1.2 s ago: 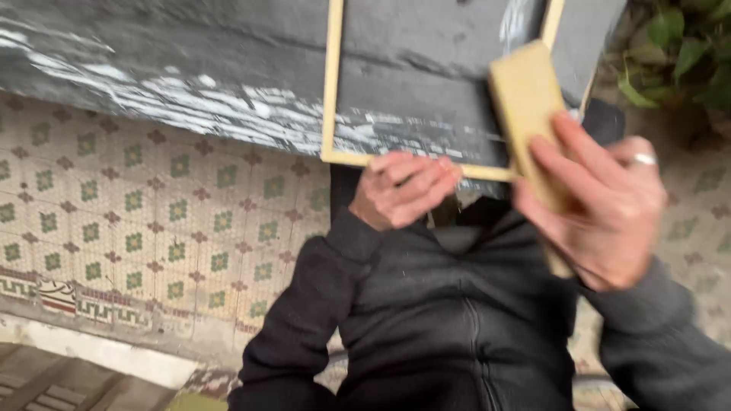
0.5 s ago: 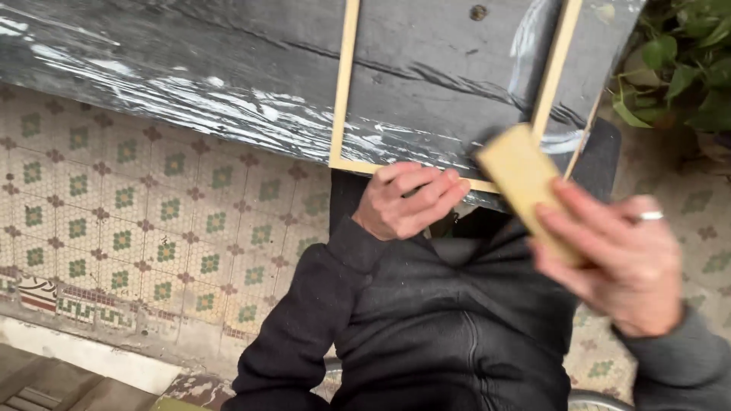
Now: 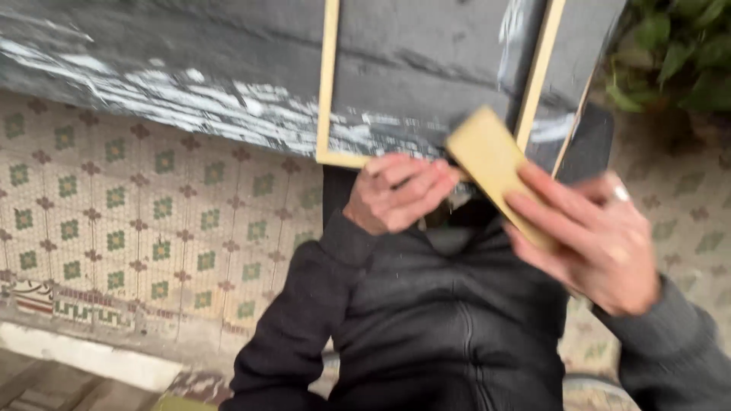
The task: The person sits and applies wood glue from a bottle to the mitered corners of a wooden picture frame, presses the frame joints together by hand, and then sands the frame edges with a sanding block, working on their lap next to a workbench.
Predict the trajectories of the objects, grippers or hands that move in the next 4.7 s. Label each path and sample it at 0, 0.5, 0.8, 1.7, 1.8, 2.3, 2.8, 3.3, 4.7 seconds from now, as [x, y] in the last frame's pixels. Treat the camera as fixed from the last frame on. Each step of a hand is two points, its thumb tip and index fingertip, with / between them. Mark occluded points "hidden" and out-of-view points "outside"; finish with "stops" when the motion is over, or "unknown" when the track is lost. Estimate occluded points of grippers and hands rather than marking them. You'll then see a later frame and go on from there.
yellow sanding block: [516, 194] [514, 170] [512, 195] [548, 195] [536, 154] [557, 173] [542, 214] [515, 210] [510, 198]
left hand: [440, 177]/[457, 173] [441, 183]/[460, 174] [442, 182]/[458, 173] [440, 174]/[453, 172] [442, 179]/[455, 174] [439, 183]/[453, 173] [439, 178]/[456, 173] [436, 176]/[453, 171] [438, 183]/[443, 179]
right hand: [527, 218]/[532, 179] [533, 209]/[537, 171] [524, 220]/[531, 182] [522, 217]/[532, 180] [519, 201]/[535, 162] [522, 205]/[539, 168] [522, 233]/[531, 194] [521, 232]/[528, 188] [528, 231]/[534, 189]

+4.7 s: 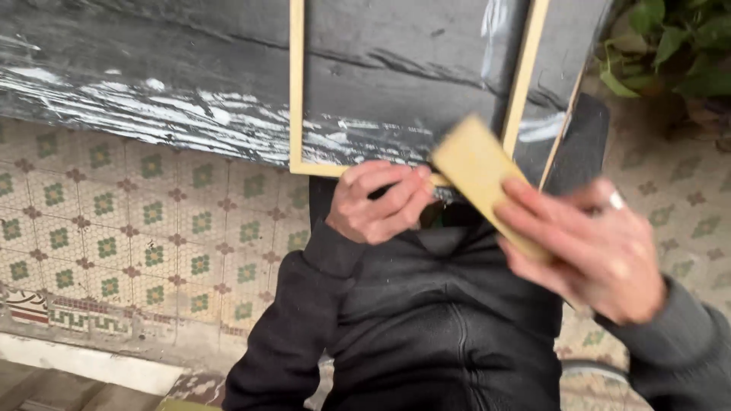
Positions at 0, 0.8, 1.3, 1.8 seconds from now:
yellow sanding block: [503, 201] [497, 181] [526, 160] [548, 176]
right hand: [522, 235]/[528, 192] [508, 236]/[506, 193] [527, 216]/[533, 171] [529, 222]/[532, 183]

